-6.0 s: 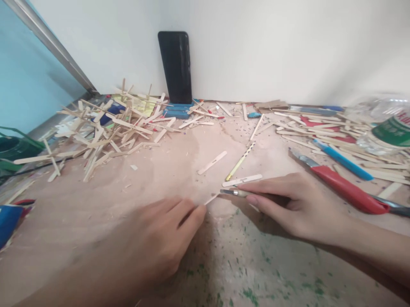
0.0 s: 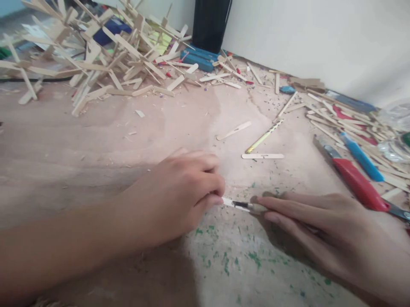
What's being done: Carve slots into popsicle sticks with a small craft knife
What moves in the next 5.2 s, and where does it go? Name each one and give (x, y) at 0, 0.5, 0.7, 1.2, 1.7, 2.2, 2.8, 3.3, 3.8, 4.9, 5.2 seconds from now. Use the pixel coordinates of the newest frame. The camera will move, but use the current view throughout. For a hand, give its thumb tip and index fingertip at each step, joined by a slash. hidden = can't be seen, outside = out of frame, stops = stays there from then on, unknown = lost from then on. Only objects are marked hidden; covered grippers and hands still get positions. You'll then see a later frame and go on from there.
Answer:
small craft knife with wooden handle: (256, 207) (254, 209) (254, 209) (254, 212) (257, 211) (253, 206) (258, 210) (262, 213) (259, 208) (252, 211) (253, 215)
left hand: (215, 188)/(217, 204) (213, 189)/(215, 206) (213, 188)/(212, 205) (215, 189)/(212, 208) (214, 190)/(212, 207) (213, 188)/(211, 207) (218, 190)/(215, 209) (220, 210)/(246, 195) (227, 230)/(247, 193) stops
right hand: (274, 213)/(251, 214) (267, 210)/(244, 209) (269, 209)/(250, 216) (269, 210)/(259, 231) (274, 209)/(258, 216) (272, 211)/(248, 208) unknown

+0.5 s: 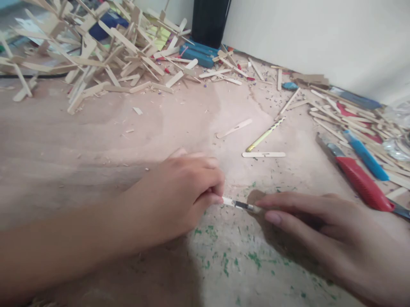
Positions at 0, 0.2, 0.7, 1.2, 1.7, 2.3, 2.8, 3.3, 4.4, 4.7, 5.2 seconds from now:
small craft knife with wooden handle: (255, 209) (255, 209) (255, 212) (258, 210) (254, 206) (259, 210) (263, 213) (260, 208) (252, 211) (254, 215) (253, 212)
left hand: (213, 188)/(215, 205) (213, 187)/(212, 204) (215, 188)/(211, 207) (214, 189)/(212, 206) (212, 187)/(210, 206) (218, 189)/(215, 208) (220, 209)/(247, 194) (226, 230)/(248, 192) (227, 232)/(248, 194) stops
right hand: (268, 210)/(245, 208) (270, 209)/(251, 216) (270, 210)/(260, 231) (276, 209)/(259, 216) (273, 211)/(249, 207) unknown

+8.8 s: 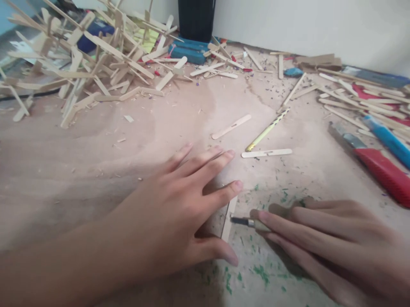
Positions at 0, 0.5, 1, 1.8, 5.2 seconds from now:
small craft knife with wooden handle: (258, 224) (264, 224) (272, 223) (265, 215) (279, 166)
notched wooden popsicle stick: (229, 217) (225, 222) (246, 227) (244, 215) hidden
left hand: (240, 260)/(239, 186) (260, 280)/(232, 190) (226, 200)/(225, 209) (225, 217)/(218, 221) (215, 196)/(223, 197)

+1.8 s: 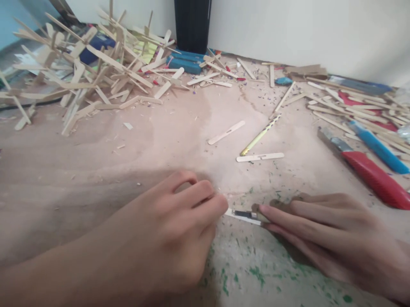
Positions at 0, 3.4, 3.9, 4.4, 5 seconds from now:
small craft knife with wooden handle: (259, 217) (270, 169) (356, 149) hidden outside
left hand: (219, 219)/(215, 223) (211, 199)/(218, 200) unknown
right hand: (277, 222)/(255, 212) (263, 192)/(261, 172) unknown

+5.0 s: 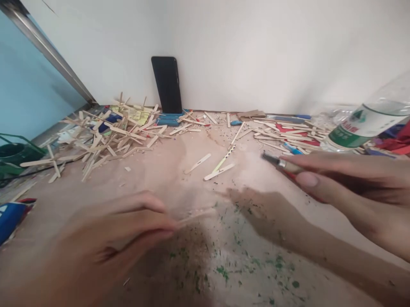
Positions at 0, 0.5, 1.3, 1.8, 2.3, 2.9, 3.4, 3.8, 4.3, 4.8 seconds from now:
small craft knife with wooden handle: (288, 166) (235, 235) (223, 234) (220, 235) (222, 235) (223, 233) (223, 238) stops
notched wooden popsicle stick: (192, 218) (211, 237) (207, 237) (208, 236) (206, 235) (210, 230) (207, 228) (209, 238) stops
left hand: (166, 222)/(175, 234) (191, 223)/(199, 239) (188, 222)/(194, 247) (189, 223)/(199, 242) (185, 225)/(195, 245) (179, 250)/(172, 274) (185, 240)/(193, 260) (197, 242)/(220, 227) (200, 246)/(218, 225) (200, 249)/(218, 225)
right hand: (294, 173)/(276, 166) (241, 253)/(230, 227) (227, 234)/(221, 238) (226, 234)/(230, 246) (228, 235)/(232, 242) (230, 239)/(225, 243) (232, 237)/(230, 248) (233, 240)/(230, 252) (232, 242)/(225, 250) (232, 244)/(226, 251)

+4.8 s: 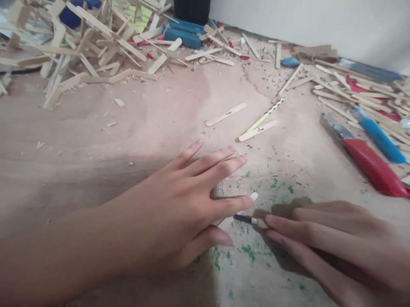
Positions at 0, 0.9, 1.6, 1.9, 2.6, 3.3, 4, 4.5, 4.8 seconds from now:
small craft knife with wooden handle: (259, 223) (258, 223) (257, 221) (260, 221) (259, 222) (256, 221) (263, 229) (269, 233) (263, 232)
notched wooden popsicle stick: (233, 216) (230, 217) (230, 217) (231, 217) (230, 216) (230, 217) (227, 228) (242, 232) (239, 233)
left hand: (224, 226)/(251, 204) (246, 252)/(240, 193) (247, 250)/(241, 191) (247, 251)/(242, 191) (243, 252)/(239, 191) (246, 252)/(237, 191) (209, 200)/(229, 206) (228, 205)/(217, 221) (231, 216)/(215, 224)
right hand: (275, 232)/(267, 240) (273, 228)/(268, 238) (270, 228)/(262, 231) (278, 231)/(265, 232) (274, 232)/(270, 240) (268, 227)/(258, 231) (279, 237)/(263, 238) (288, 235)/(267, 234) (280, 239)/(255, 232)

